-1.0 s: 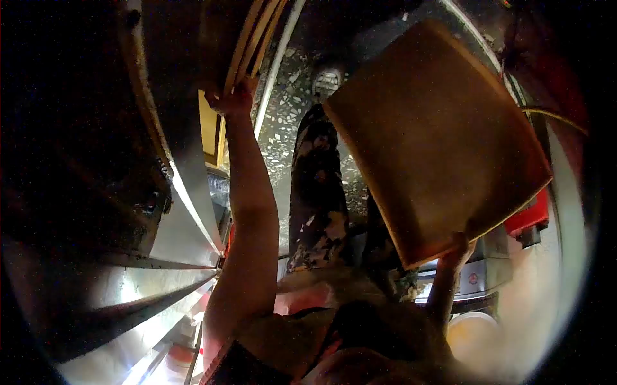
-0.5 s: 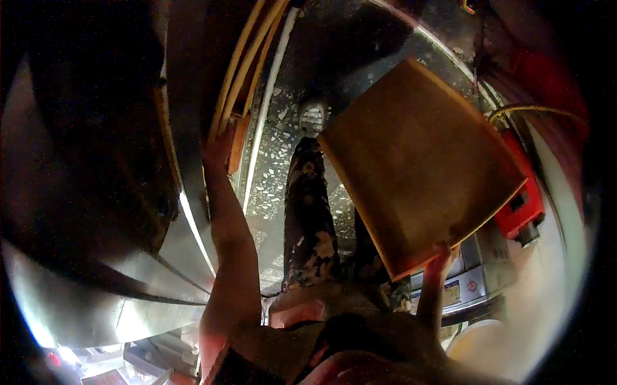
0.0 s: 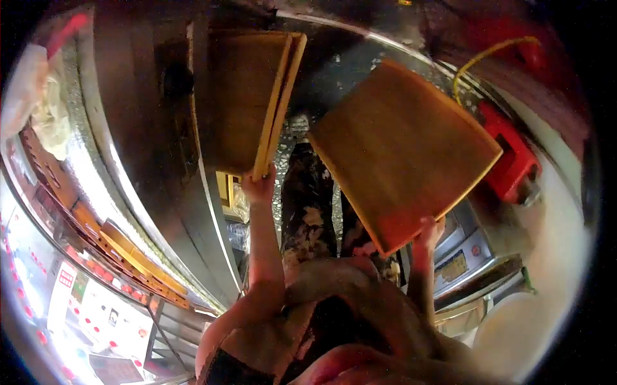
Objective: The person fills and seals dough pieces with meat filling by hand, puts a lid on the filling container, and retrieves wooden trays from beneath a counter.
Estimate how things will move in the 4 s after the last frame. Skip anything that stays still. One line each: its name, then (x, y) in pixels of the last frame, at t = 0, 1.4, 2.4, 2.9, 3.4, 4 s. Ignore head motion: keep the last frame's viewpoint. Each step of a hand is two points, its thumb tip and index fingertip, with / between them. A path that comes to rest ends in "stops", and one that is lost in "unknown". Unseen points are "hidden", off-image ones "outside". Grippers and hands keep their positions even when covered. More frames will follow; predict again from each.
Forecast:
single wooden tray: (403, 156) (514, 220) (479, 259) (340, 306) (282, 331) (269, 337)
pair of stacked wooden trays: (251, 101) (526, 156) (576, 144) (421, 303) (324, 336) (292, 343)
left hand: (248, 168)/(253, 158) (497, 220)/(490, 216) (556, 212)/(538, 201) (396, 306)/(381, 304) (316, 335)/(307, 333) (289, 343)/(284, 341)
right hand: (423, 215)/(435, 200) (489, 234)/(485, 229) (493, 236)/(475, 220) (353, 304)/(347, 290) (295, 331)/(293, 325) (278, 338)/(273, 332)

